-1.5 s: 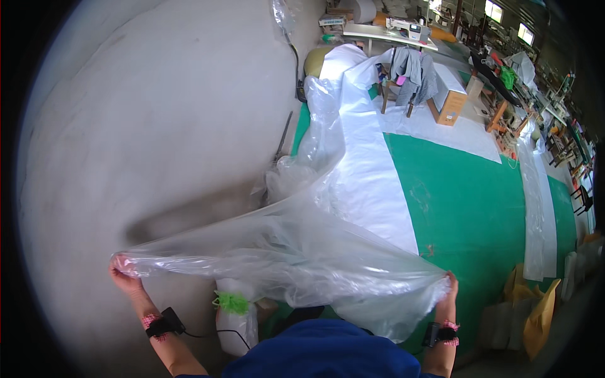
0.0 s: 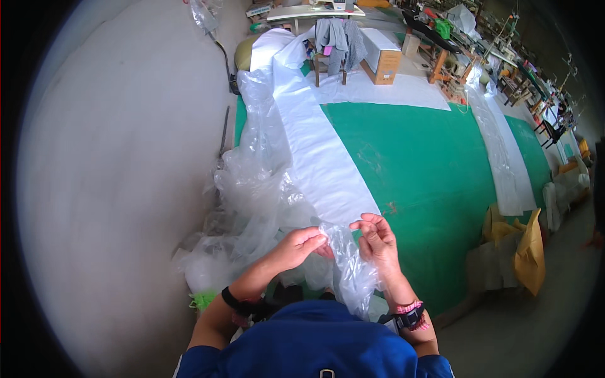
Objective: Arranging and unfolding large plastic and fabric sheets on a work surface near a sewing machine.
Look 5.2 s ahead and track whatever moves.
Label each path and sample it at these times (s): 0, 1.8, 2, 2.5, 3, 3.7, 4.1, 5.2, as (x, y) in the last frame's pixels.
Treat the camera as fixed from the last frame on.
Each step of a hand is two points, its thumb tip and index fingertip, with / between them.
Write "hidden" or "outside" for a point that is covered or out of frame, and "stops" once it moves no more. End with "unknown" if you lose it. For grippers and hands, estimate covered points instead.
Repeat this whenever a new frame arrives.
large clear plastic sheet: (279, 222) (242, 212) (225, 227) (230, 242) (267, 236) (248, 221) (250, 215) (214, 241)
left hand: (326, 239)/(332, 244) (90, 236)/(91, 226) (61, 272)/(61, 266) (117, 249)/(104, 239) (204, 266)/(204, 267) (118, 272)/(101, 259) (313, 248)/(311, 245) (134, 212)/(143, 203)
right hand: (373, 223)/(361, 218) (453, 235)/(444, 236) (462, 240)/(454, 235) (403, 219)/(408, 230) (382, 236)/(393, 229) (384, 261)/(377, 260) (305, 232)/(308, 232) (364, 91)/(361, 103)

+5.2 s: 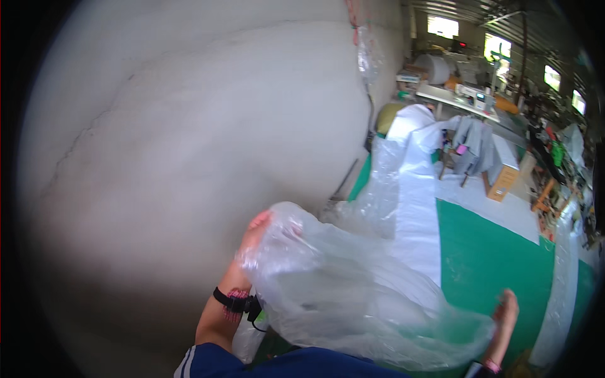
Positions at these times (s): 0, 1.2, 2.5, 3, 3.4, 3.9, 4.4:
large clear plastic sheet: (340, 279) (368, 288) (364, 286) (386, 267) (371, 281) (323, 272) (357, 249)
left hand: (280, 213)/(292, 211) (161, 208)/(168, 202) (253, 239)/(257, 240) (177, 194)/(184, 191) (368, 351)/(381, 341) (221, 275)/(222, 277) (252, 300)/(245, 296)
right hand: (497, 220)/(489, 227) (521, 352)/(518, 356) (494, 336)/(492, 341) (515, 339)/(513, 341) (386, 345)/(379, 340) (436, 374)/(433, 374) (474, 341)/(472, 340)

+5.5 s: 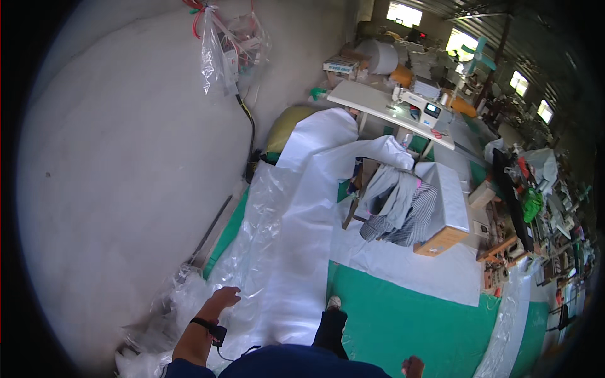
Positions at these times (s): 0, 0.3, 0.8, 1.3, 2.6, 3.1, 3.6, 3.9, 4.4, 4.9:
large clear plastic sheet: (227, 279) (227, 279) (227, 279) (227, 279) (288, 135) (299, 83) (304, 87) (300, 98) (300, 118) (303, 121)
left hand: (238, 300)/(236, 294) (234, 290)/(229, 286) (256, 225)/(249, 228) (264, 189)/(254, 192) (281, 120)/(279, 121) (289, 60)/(286, 59) (304, 66)/(298, 62) (310, 102)/(304, 99) (299, 121)/(294, 123) (315, 128)/(309, 125)
right hand: (407, 359)/(408, 357) (385, 232)/(382, 235) (335, 187)/(331, 191) (306, 195)/(302, 198) (309, 146)/(302, 153) (325, 78)/(324, 81) (332, 69)/(333, 71) (326, 90)/(326, 91) (347, 100)/(353, 98) (349, 100)/(354, 96)

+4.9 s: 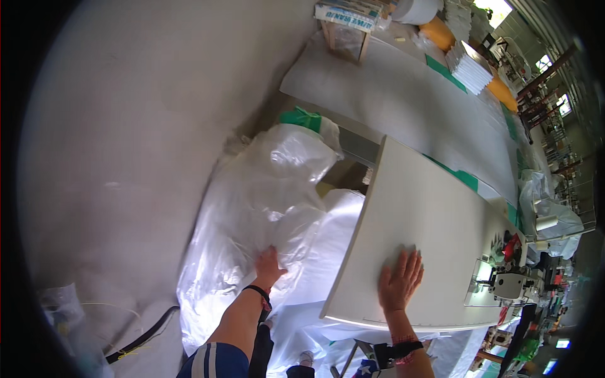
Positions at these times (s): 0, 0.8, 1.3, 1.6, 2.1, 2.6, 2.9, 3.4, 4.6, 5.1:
large clear plastic sheet: (255, 222) (260, 214) (268, 217) (263, 214) (260, 224) (223, 221) (236, 234) stops
left hand: (284, 268)/(271, 251) (300, 251)/(294, 238) (272, 265)/(270, 264) (316, 196)/(314, 195) (232, 226)/(211, 219) (171, 218)/(164, 219) (284, 278)/(267, 270) (264, 301)/(254, 291) outside (354, 369)/(362, 352)
right hand: (388, 269)/(407, 252) (389, 274)/(408, 256) (387, 275)/(406, 257) (389, 275)/(408, 258) (391, 274)/(409, 257) (382, 267)/(399, 250) (397, 271)/(414, 254) (382, 263)/(403, 247) outside outside

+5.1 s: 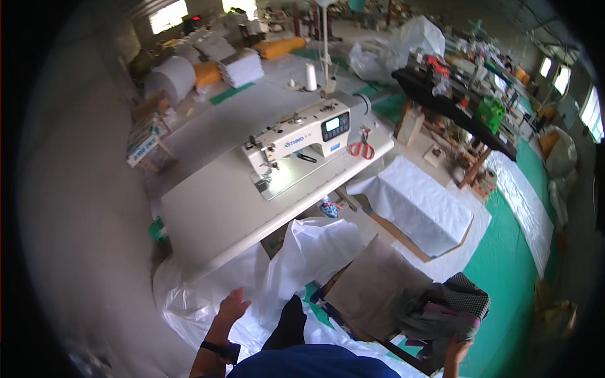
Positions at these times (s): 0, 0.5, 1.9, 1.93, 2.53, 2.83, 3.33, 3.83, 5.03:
long white fabric sheet: (288, 274) (288, 274) (288, 274) (288, 274) (288, 274) (293, 328) (288, 317) (279, 291) (297, 320)
left hand: (251, 303)/(241, 288) (231, 263)/(223, 243) (281, 252)/(281, 254) (284, 257)/(284, 260) (282, 287)/(269, 289) (290, 292)/(288, 291) (282, 290)/(284, 291) (278, 294)/(275, 294) outside
right hand: (456, 336)/(470, 338) (458, 343)/(474, 344) (354, 247)/(358, 231) (354, 245)/(358, 229) (354, 238)/(357, 220) (348, 239)/(353, 222) (334, 240)/(338, 222) (328, 248)/(333, 230) (288, 251)/(277, 253)

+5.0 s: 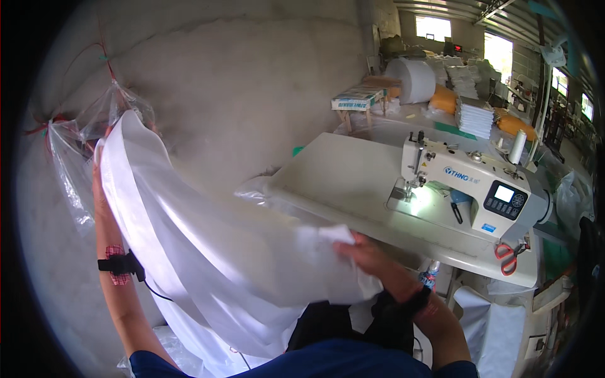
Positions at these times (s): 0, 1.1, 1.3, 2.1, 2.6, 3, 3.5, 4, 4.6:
long white fabric sheet: (232, 260) (328, 193) (351, 188) (419, 215) (387, 236) (352, 234) (307, 216) (293, 195) (278, 203)
left hand: (105, 162)/(123, 159) (351, 207)/(349, 193) (370, 201)/(365, 195) (366, 211)/(361, 196) (333, 207)/(329, 194) (341, 201)/(338, 190) (320, 217)/(317, 200) (287, 245)/(282, 231) (254, 243)/(251, 243)
right hand: (335, 245)/(329, 239) (387, 264)/(387, 260) (384, 285)/(382, 287) (432, 334)/(425, 332) (480, 352)/(480, 351) (494, 326)/(499, 324) (347, 190)/(351, 183) (343, 191)/(348, 188) (338, 198)/(349, 184)

